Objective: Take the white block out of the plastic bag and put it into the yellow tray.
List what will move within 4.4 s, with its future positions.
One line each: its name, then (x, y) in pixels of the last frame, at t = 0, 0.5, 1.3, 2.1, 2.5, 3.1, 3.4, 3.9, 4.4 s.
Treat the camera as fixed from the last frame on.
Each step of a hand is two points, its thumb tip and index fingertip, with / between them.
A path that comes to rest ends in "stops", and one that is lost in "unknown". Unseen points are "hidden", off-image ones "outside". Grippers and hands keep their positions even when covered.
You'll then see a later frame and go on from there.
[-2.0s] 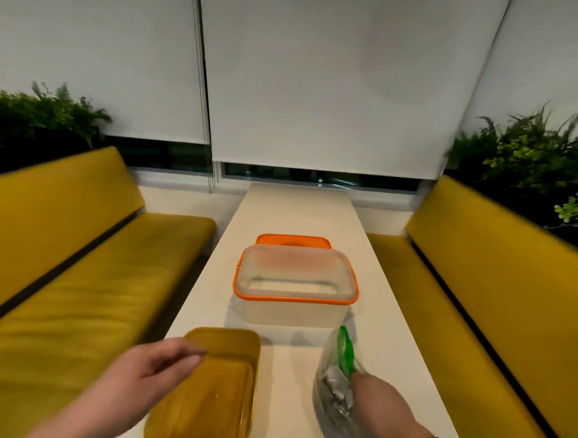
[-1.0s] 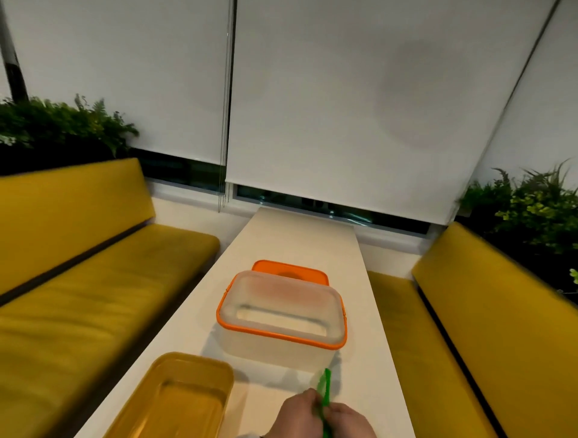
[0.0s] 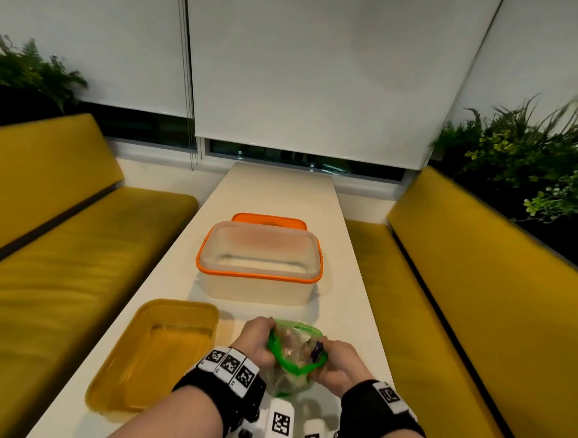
clear plastic bag with green zip rim: (294, 358) (293, 357) (297, 372) (300, 378) (297, 377) (297, 377) (297, 380) (287, 380) (281, 384)
left hand: (278, 322)/(289, 327) (268, 330)/(283, 330) (273, 330)/(276, 337) (293, 381)/(282, 344) (282, 390)/(279, 345) (289, 408)/(279, 351) (290, 407)/(282, 349) (284, 412)/(267, 358) (276, 404)/(272, 356)
right hand: (315, 345)/(298, 339) (318, 352)/(309, 347) (309, 348)/(299, 355) (307, 389)/(310, 351) (315, 399)/(308, 363) (310, 401)/(310, 357) (309, 396)/(315, 355) (303, 393)/(306, 370) (305, 393)/(304, 381)

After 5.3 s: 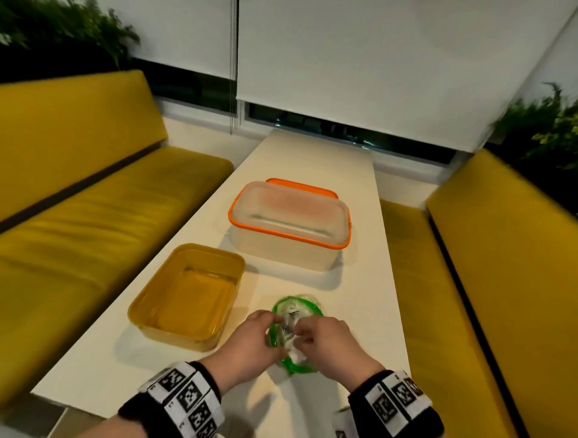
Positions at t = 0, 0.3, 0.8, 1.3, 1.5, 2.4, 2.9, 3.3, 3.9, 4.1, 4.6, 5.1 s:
small white block: hidden (302, 323) (233, 287) (207, 280) (190, 308) (224, 263) (229, 273) (227, 271) (225, 269) (226, 271) (225, 270) (220, 275)
small white block: hidden hidden (238, 295) (195, 282) (183, 274) (196, 285) (197, 289) (195, 287) (197, 287) (197, 287) (197, 288) (195, 280)
left hand: (288, 349)/(284, 314) (282, 341)/(286, 312) (246, 309)/(245, 297) (198, 296)/(205, 290) (183, 282)/(189, 278) (195, 292)/(190, 298) (192, 295)/(181, 303) (190, 292)/(182, 300) (191, 292)/(185, 299) (192, 292)/(184, 299) (191, 294)/(185, 300) (197, 289)/(190, 290)
right hand: (297, 338)/(291, 333) (312, 318)/(312, 317) (260, 288)/(251, 288) (227, 278)/(224, 282) (201, 301)/(205, 304) (241, 263)/(238, 265) (246, 265)/(243, 272) (252, 263)/(246, 271) (251, 267)/(243, 262) (246, 274)/(240, 273) (252, 267)/(248, 254) (252, 260)/(247, 252)

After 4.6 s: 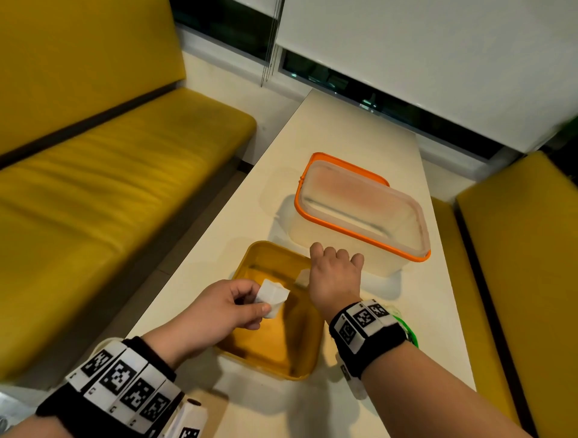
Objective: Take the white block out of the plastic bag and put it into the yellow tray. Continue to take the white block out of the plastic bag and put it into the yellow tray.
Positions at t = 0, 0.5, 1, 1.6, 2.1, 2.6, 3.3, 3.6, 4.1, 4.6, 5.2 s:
small white block: (303, 278) (304, 287) (304, 287) (305, 275) (307, 265) (308, 275) (304, 283) (306, 279) (314, 271) stops
small white block: (272, 297) (273, 291) (314, 245) (320, 270) (325, 283) (316, 257) (304, 294) (304, 288) (312, 281) stops
left hand: (267, 306)/(253, 307) (272, 299)/(268, 303) (282, 281)/(281, 263) (299, 300)/(296, 291) (298, 260)/(310, 255) (307, 264)/(321, 218) (268, 354)/(279, 334) (269, 354)/(279, 335) (275, 345)/(282, 329) (305, 354)/(305, 351) (349, 373)/(364, 357)
right hand: (325, 272)/(317, 255) (330, 267)/(320, 253) (318, 238)/(315, 242) (330, 257)/(321, 262) (325, 266)/(323, 267) (311, 250)/(313, 237) (321, 279)/(310, 277) (311, 275)/(313, 267) (336, 246)/(336, 246) (404, 343)/(413, 338) (430, 339)/(427, 342)

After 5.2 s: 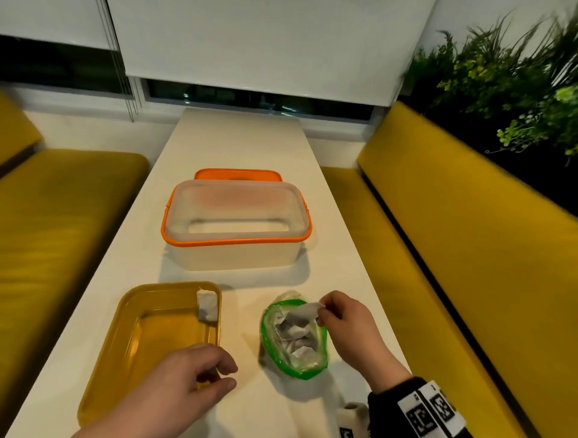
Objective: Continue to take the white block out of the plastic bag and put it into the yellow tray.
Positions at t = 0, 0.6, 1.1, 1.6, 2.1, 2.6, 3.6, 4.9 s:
clear plastic bag with green zip rim: (294, 336) (294, 336) (294, 336) (296, 341) (273, 342) stops
small white block: (305, 312) hidden hidden (307, 315) (325, 294) (310, 270) (187, 310) (207, 311)
small white block: hidden hidden hidden hidden hidden (271, 299) (107, 332) (132, 337)
left hand: (238, 386)/(244, 363) (239, 389)/(239, 381) (274, 334)/(282, 327) (270, 311)/(286, 292) (305, 304)/(323, 289) (262, 294)/(270, 280) (92, 326)/(120, 312) (125, 332)/(139, 319)
right hand: (321, 309)/(318, 313) (303, 320)/(305, 322) (308, 318)/(303, 318) (315, 314)/(311, 313) (320, 292)/(318, 284) (309, 274)/(307, 271) (183, 287)/(177, 293) (150, 300)/(159, 303)

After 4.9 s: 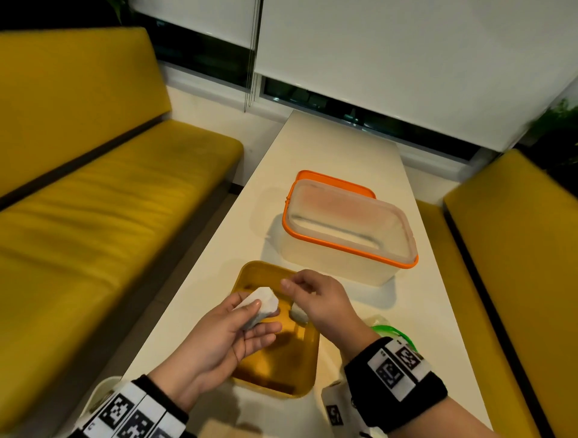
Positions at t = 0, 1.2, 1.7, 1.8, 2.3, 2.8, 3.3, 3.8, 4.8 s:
clear plastic bag with green zip rim: (390, 334) (390, 334) (390, 334) (390, 334) (390, 334) (400, 361) (409, 365) (406, 368) (371, 358)
small white block: (259, 305) (294, 311) (301, 315) (301, 315) (301, 315) (301, 315) (301, 315) (301, 315) hidden
small white block: hidden hidden hidden hidden hidden hidden hidden (391, 344) (350, 323)
left hand: (261, 299)/(268, 292) (247, 316)/(251, 310) (272, 318)/(277, 314) (284, 324)/(288, 321) (332, 342)/(336, 340) (344, 346)/(348, 343) (385, 391)/(378, 357) (379, 393)/(368, 360) (339, 331)/(348, 321)
right hand: (281, 279)/(282, 283) (302, 305)/(307, 301) (388, 324)/(381, 317) (413, 344)/(405, 340) (373, 335)/(376, 340) (399, 350)/(398, 356) (395, 354)/(407, 363) (405, 349)/(407, 350) (364, 321)/(362, 329)

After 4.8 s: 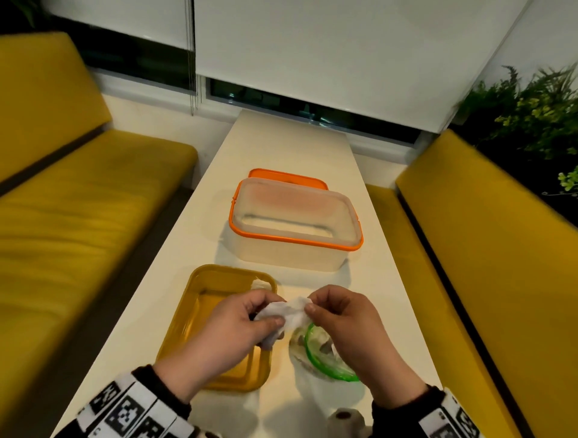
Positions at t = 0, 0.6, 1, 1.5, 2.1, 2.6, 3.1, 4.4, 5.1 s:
clear plastic bag with green zip rim: (323, 351) (323, 351) (323, 351) (323, 351) (323, 351) (323, 351) (323, 351) (354, 372) (352, 379)
small white block: (296, 310) (251, 315) stops
small white block: (270, 321) (198, 311) (201, 313) (213, 318) (249, 318) (249, 322) hidden (254, 329) (254, 329)
left hand: (283, 319)/(290, 309) (199, 303)/(205, 294) (204, 304)/(208, 296) (221, 315)/(228, 308) (220, 313)/(222, 302) (219, 319)/(221, 310) (301, 309)/(310, 309) (313, 378)/(318, 340) (324, 388)/(328, 338)
right hand: (306, 306)/(304, 313) (258, 299)/(253, 299) (265, 299)/(259, 293) (213, 299)/(212, 289) (252, 306)/(249, 306) (249, 316)/(251, 301) (360, 346)/(377, 352) (366, 365)/(359, 365) (363, 376)/(360, 368)

